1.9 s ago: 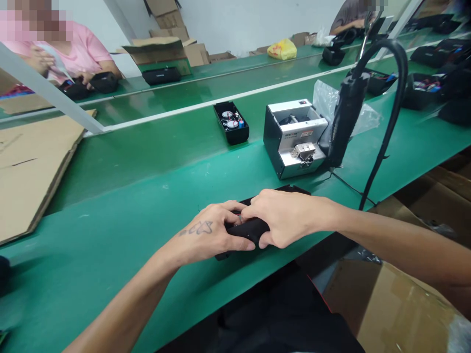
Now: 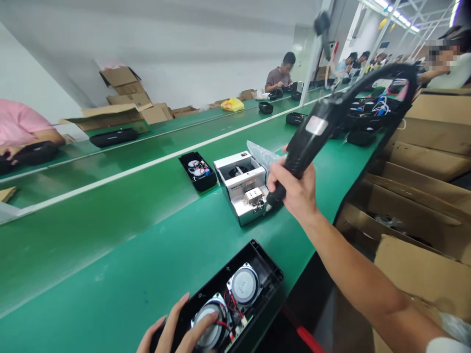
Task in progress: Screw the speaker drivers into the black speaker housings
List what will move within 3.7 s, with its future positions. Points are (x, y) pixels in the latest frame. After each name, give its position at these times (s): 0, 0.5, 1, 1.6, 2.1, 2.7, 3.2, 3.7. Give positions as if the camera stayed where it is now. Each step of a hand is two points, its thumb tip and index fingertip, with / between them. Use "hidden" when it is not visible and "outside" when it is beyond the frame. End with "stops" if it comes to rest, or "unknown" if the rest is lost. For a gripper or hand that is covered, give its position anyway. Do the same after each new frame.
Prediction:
black electric screwdriver: (308, 145) (239, 162) (343, 195) (314, 255) (306, 308) (296, 287) hidden hidden
right hand: (267, 168)/(275, 163) (232, 189)/(239, 177) (303, 216)/(308, 192) (257, 308)/(266, 266) (254, 345)/(262, 307) (257, 320)/(266, 287) unknown

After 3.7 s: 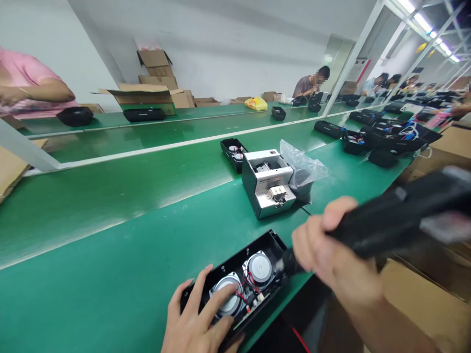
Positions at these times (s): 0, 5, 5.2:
left hand: (239, 321)/(229, 323) (197, 241)/(204, 231) (198, 242)/(205, 231)

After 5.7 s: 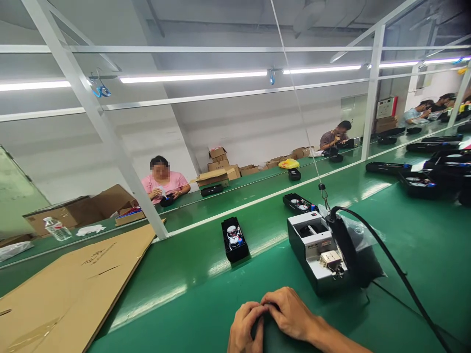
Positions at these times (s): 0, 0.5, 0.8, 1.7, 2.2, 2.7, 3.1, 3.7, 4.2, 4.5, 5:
left hand: (260, 316)/(267, 308) (260, 317)/(269, 308) (259, 315)/(268, 311) (262, 317)/(270, 316) (261, 318)/(270, 320) (262, 318)/(270, 321) stops
right hand: (267, 306)/(259, 311) (267, 305)/(261, 316) (267, 303)/(261, 312) (270, 303)/(263, 310) (270, 302)/(263, 305) (342, 280)/(337, 270) (342, 276)/(339, 273) (341, 276)/(340, 278) (339, 274)/(336, 275) (339, 275)/(336, 275) (303, 235)/(306, 235)

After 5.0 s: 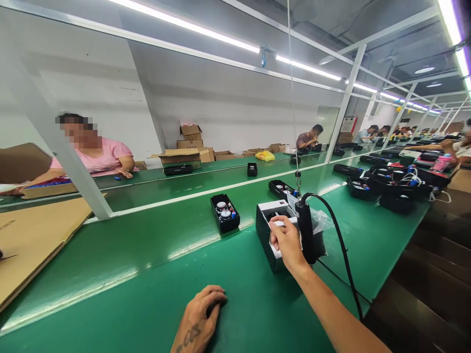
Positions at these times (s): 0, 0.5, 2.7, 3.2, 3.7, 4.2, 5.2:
black speaker housing with two drivers: hidden hidden outside outside outside outside (246, 341)
small green circuit board: hidden hidden outside (251, 348) hidden hidden hidden
right hand: (271, 220)/(273, 221) (232, 268)/(227, 272) outside/(284, 324) (259, 352)/outside outside outside outside

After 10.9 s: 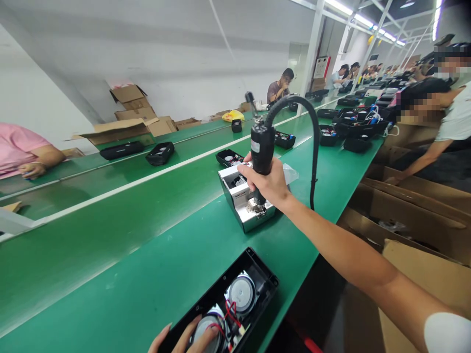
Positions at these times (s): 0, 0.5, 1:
black electric screwdriver: (262, 157) (269, 190) (327, 217)
right hand: (234, 165)/(246, 163) (245, 203)/(249, 195) (288, 248)/(288, 227)

